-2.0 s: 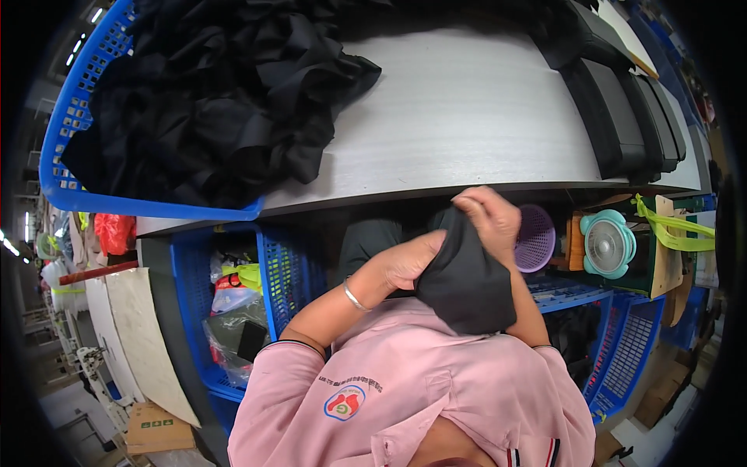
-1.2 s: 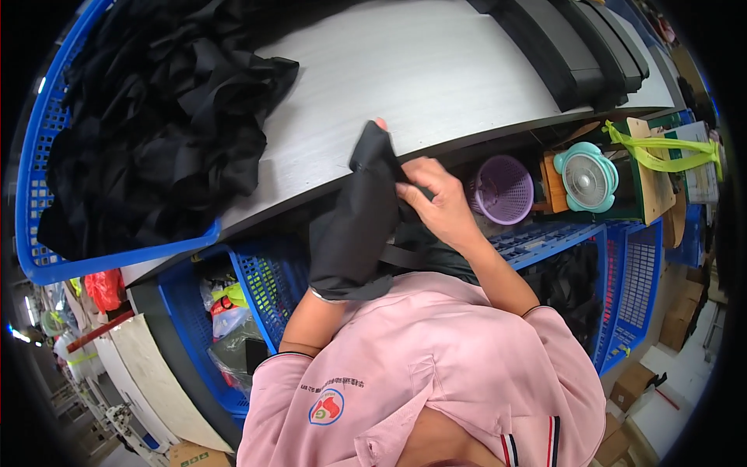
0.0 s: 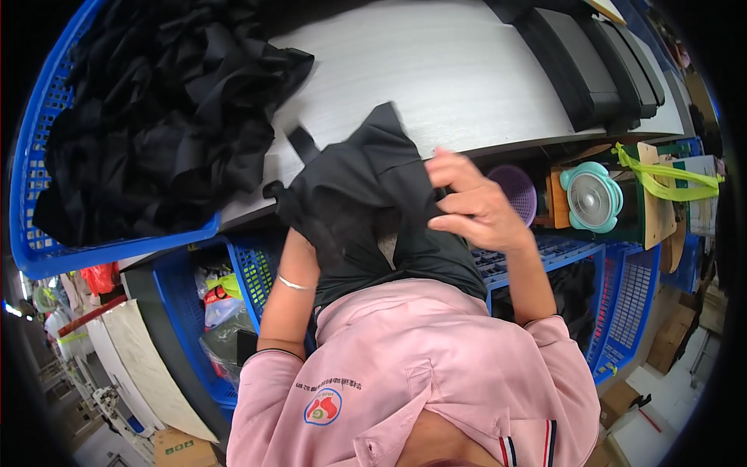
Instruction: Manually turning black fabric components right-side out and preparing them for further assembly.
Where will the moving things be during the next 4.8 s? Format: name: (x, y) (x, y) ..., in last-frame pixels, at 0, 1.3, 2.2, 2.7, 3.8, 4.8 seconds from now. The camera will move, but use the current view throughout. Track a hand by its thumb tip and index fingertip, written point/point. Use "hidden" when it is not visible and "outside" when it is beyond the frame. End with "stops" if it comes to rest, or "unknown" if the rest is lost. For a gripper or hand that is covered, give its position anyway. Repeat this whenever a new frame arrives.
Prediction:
black fabric cover with strap loop: (356, 187) (414, 97) (412, 76) (392, 67) (392, 67) (390, 46)
flat black insert panel: (581, 53) (581, 53) (581, 53) (577, 50) (457, 197) (439, 138)
left hand: (329, 177)/(345, 159) (403, 125)/(395, 116) (357, 103)/(359, 95) (352, 124)/(342, 103) (458, 203)/(472, 178) (380, 129)/(397, 93)
right hand: (434, 224)/(445, 217) (421, 135)/(418, 123) (466, 121)/(471, 107) (574, 82)/(582, 79) (475, 257)/(482, 250) (471, 196)/(470, 160)

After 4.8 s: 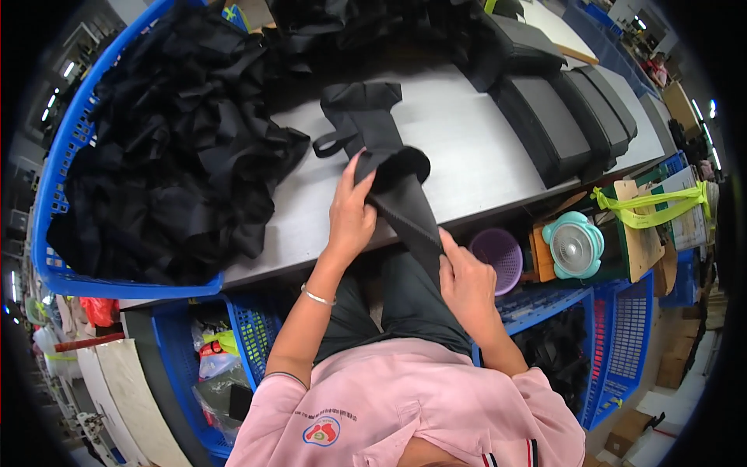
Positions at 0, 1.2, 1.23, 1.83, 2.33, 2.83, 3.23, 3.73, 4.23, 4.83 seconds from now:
black fabric cover with strap loop: (370, 131) (425, 181) (424, 182) (420, 196) (420, 198) (412, 189) (421, 185) (416, 188) (409, 206) (408, 267)
flat black insert panel: (410, 216) (417, 270) (418, 270) (425, 271) hidden hidden hidden hidden hidden hidden
left hand: (362, 207)/(376, 174) (404, 274)/(377, 234) (405, 269)/(375, 229) (406, 266)/(413, 235) (398, 271)/(401, 237) (368, 259)/(367, 234) (386, 254)/(395, 253) (398, 261)/(395, 257) (359, 271)/(357, 260) (382, 273)/(376, 253)
right hand: (444, 263)/(441, 231) (432, 219)/(430, 208) (432, 220)/(429, 209) (439, 228)/(428, 215) (436, 222)/(425, 207) (412, 233)/(405, 224) (397, 265)/(394, 246) (386, 244)/(391, 228) (394, 273)/(392, 253) (431, 262)/(429, 263)

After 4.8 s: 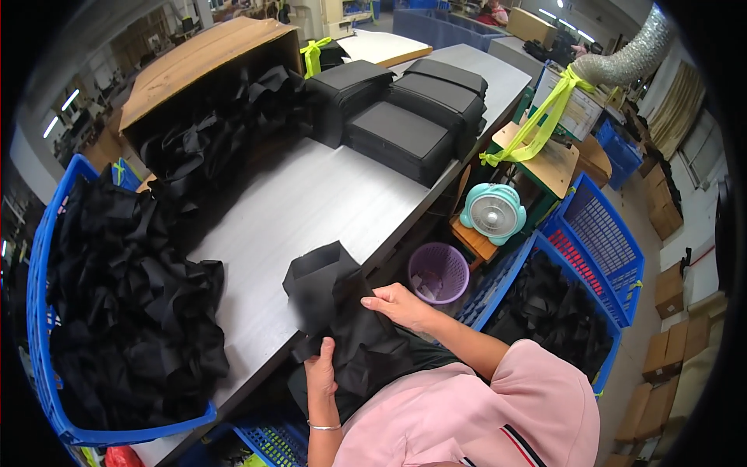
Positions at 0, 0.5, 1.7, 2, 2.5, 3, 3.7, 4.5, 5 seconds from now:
black fabric cover with strap loop: (348, 321) (335, 317) (331, 333) (338, 327) (340, 326) (335, 326) (319, 276) stops
left hand: (330, 337)/(319, 325) (312, 328)/(315, 317) (319, 339)/(319, 340) (325, 342)/(323, 339) (316, 337)/(313, 326) (336, 335)/(323, 324) (275, 296)/(267, 287) (341, 278)/(328, 244) (333, 270)/(321, 243)
right hand: (363, 306)/(365, 308) (352, 306)/(354, 307) (365, 274)/(375, 276) (350, 259)/(358, 262) (358, 314)/(356, 320) (348, 318)/(355, 313) (330, 261)/(346, 254) (383, 271)/(365, 260) (335, 301)/(345, 299)

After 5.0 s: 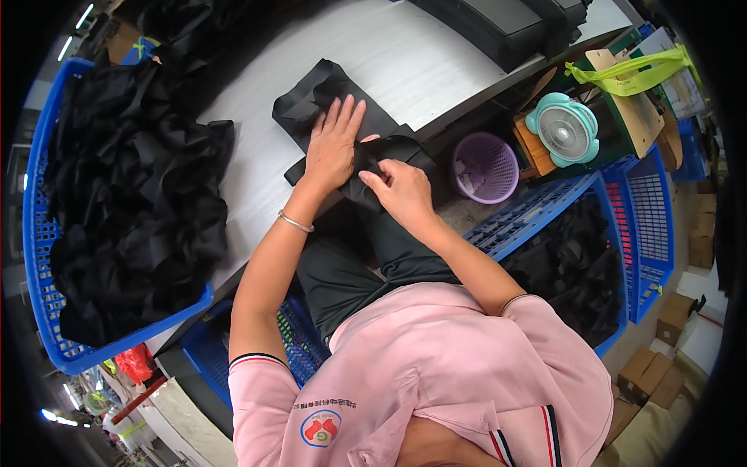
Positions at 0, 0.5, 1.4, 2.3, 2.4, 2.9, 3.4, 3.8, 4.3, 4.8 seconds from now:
black fabric cover with strap loop: (356, 138) (353, 136) (349, 139) (354, 153) (358, 154) (387, 197) (533, 227) (574, 354) hidden hidden
left hand: (370, 139)/(361, 105) (371, 127)/(357, 97) (369, 137)/(357, 102) (340, 222)/(350, 207) (348, 224)/(359, 211) (359, 215)/(363, 206) (438, 245)/(435, 222) (391, 240)/(395, 230) (360, 231)/(365, 224) (175, 185)/(166, 176)
right hand: (366, 177)/(379, 177) (371, 195)/(370, 193) (450, 177)/(455, 183) (426, 188)/(426, 165) (423, 193)/(428, 164) (431, 228)/(432, 199) (543, 269)/(551, 258) (563, 371)/(565, 372) (556, 275)/(569, 269) (402, 204)/(395, 192)

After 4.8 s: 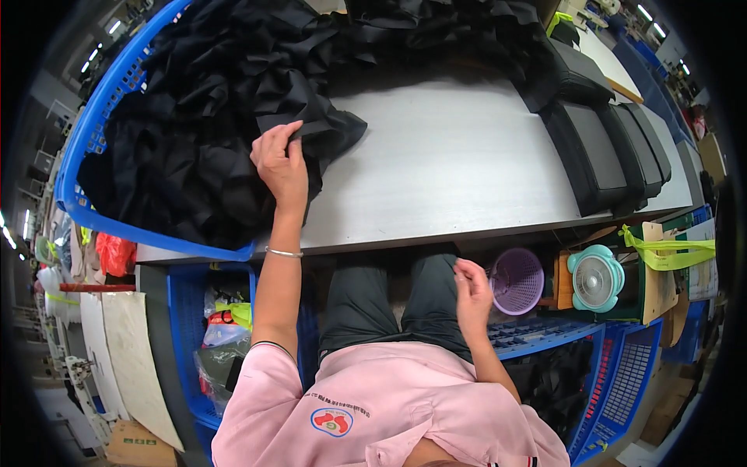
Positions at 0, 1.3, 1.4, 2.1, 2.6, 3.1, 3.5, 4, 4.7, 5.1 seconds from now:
black fabric cover with strap loop: (301, 117) (505, 243) (512, 249) (489, 238) (424, 213) (449, 269) (455, 307) (430, 273) (404, 277) (411, 272)
left hand: (300, 140)/(300, 126) (491, 290)/(493, 293) (496, 299)/(496, 301) (474, 218)/(472, 222) (390, 137)/(397, 144) (445, 230)/(446, 232) (437, 271)/(454, 266) (477, 262)/(491, 223) (420, 262)/(425, 226) (401, 288)/(406, 258)
right hand: (461, 276)/(461, 264) (494, 196)/(494, 171) (486, 203)/(507, 177) (458, 228)/(458, 215) (461, 297)/(461, 283) (478, 257)/(470, 253) (468, 227)/(466, 245) (389, 298)/(384, 290) (474, 262)/(458, 251) (477, 248)/(479, 226)

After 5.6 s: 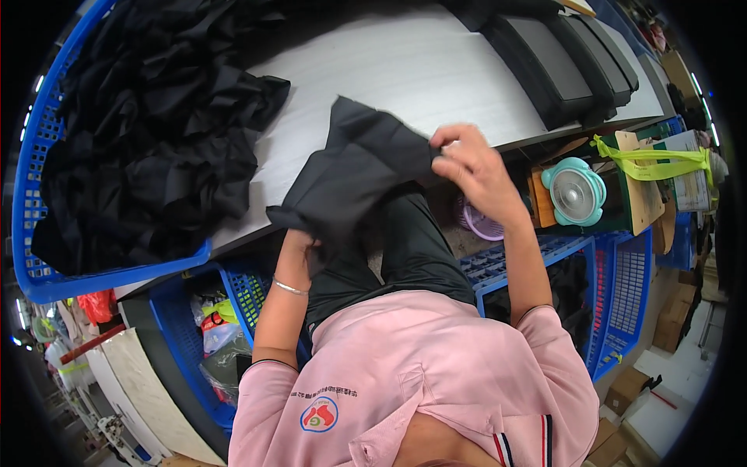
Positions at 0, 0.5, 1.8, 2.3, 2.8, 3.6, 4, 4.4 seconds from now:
black fabric cover with strap loop: (350, 173) (372, 122) (381, 101) stops
left hand: (327, 179)/(337, 171) (315, 167)/(311, 158) (336, 150)/(326, 117) (349, 170)/(326, 146) (363, 194)/(346, 170) (381, 222)/(369, 199) (426, 227)/(429, 211) (449, 252)/(452, 238)
right hand: (438, 166)/(451, 162) (437, 135)/(433, 138) (438, 139)/(453, 108) (548, 81)/(555, 76) (553, 84)/(557, 76) (552, 81)/(551, 74) (532, 114)/(532, 105) (551, 89)/(557, 81)

